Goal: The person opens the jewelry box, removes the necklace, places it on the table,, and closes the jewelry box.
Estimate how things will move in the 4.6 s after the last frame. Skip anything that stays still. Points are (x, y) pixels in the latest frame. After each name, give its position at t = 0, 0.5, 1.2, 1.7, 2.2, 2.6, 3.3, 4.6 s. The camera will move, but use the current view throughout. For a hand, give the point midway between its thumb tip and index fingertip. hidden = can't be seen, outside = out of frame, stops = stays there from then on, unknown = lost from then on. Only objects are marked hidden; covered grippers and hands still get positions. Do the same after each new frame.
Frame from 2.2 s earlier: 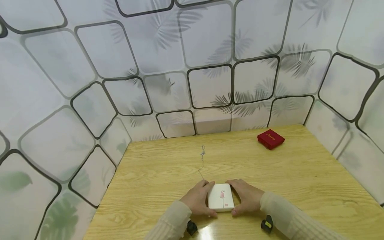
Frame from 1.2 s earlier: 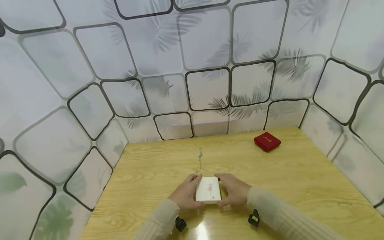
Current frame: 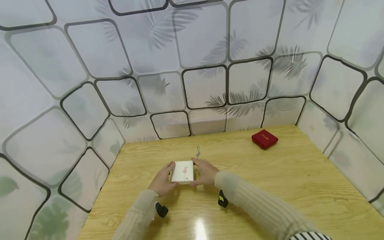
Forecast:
left hand: (177, 172) (173, 170) (172, 168) (173, 169) (173, 168) (173, 167) (183, 166) (208, 165)
right hand: (190, 170) (186, 168) (184, 167) (184, 167) (184, 167) (186, 165) (203, 157) (259, 140)

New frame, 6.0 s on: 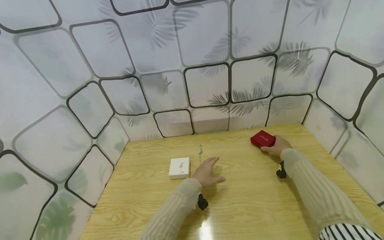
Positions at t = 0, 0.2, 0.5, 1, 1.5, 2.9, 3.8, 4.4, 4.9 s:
red jewelry box lid: (263, 139) (257, 141) (250, 146) (240, 155) (233, 165) (225, 179) (221, 190) stops
red jewelry box base: (262, 145) (255, 147) (248, 152) (239, 162) (232, 173) (226, 189) (222, 200) stops
right hand: (267, 142) (261, 144) (255, 148) (246, 157) (238, 166) (229, 178) (226, 189) stops

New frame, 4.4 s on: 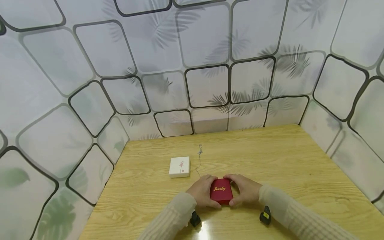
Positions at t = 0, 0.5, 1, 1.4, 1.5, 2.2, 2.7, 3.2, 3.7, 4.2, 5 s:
red jewelry box lid: (221, 189) (219, 188) (219, 188) (219, 187) (220, 187) (219, 187) (220, 187) (220, 186) (219, 185) (219, 185) (202, 179)

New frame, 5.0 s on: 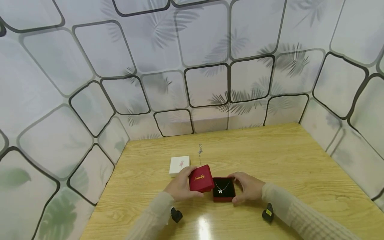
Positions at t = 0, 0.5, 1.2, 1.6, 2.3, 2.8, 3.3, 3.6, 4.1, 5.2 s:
red jewelry box lid: (201, 178) (185, 180) (173, 187) (173, 189) (171, 190) stops
left hand: (201, 180) (185, 181) (175, 188) (174, 190) (174, 190) (189, 183) (203, 183) (209, 185) (215, 186) (218, 188)

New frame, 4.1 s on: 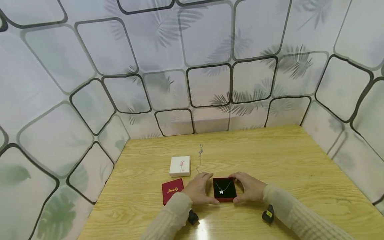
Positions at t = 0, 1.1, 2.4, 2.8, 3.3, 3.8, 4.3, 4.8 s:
right hand: (230, 188) (230, 188) (222, 184) stops

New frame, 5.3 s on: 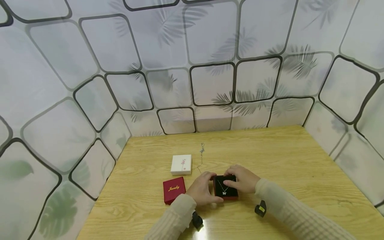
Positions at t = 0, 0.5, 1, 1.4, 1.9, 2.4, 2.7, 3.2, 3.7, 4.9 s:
silver butterfly pendant necklace: (224, 193) (224, 190) (225, 188) (225, 187) (225, 187) (225, 188) (224, 189) (224, 191) (224, 191) (224, 183)
left hand: (220, 186) (221, 189) (220, 189) (218, 184) (214, 175) (217, 177) (220, 179) (221, 181) (220, 181) (215, 173)

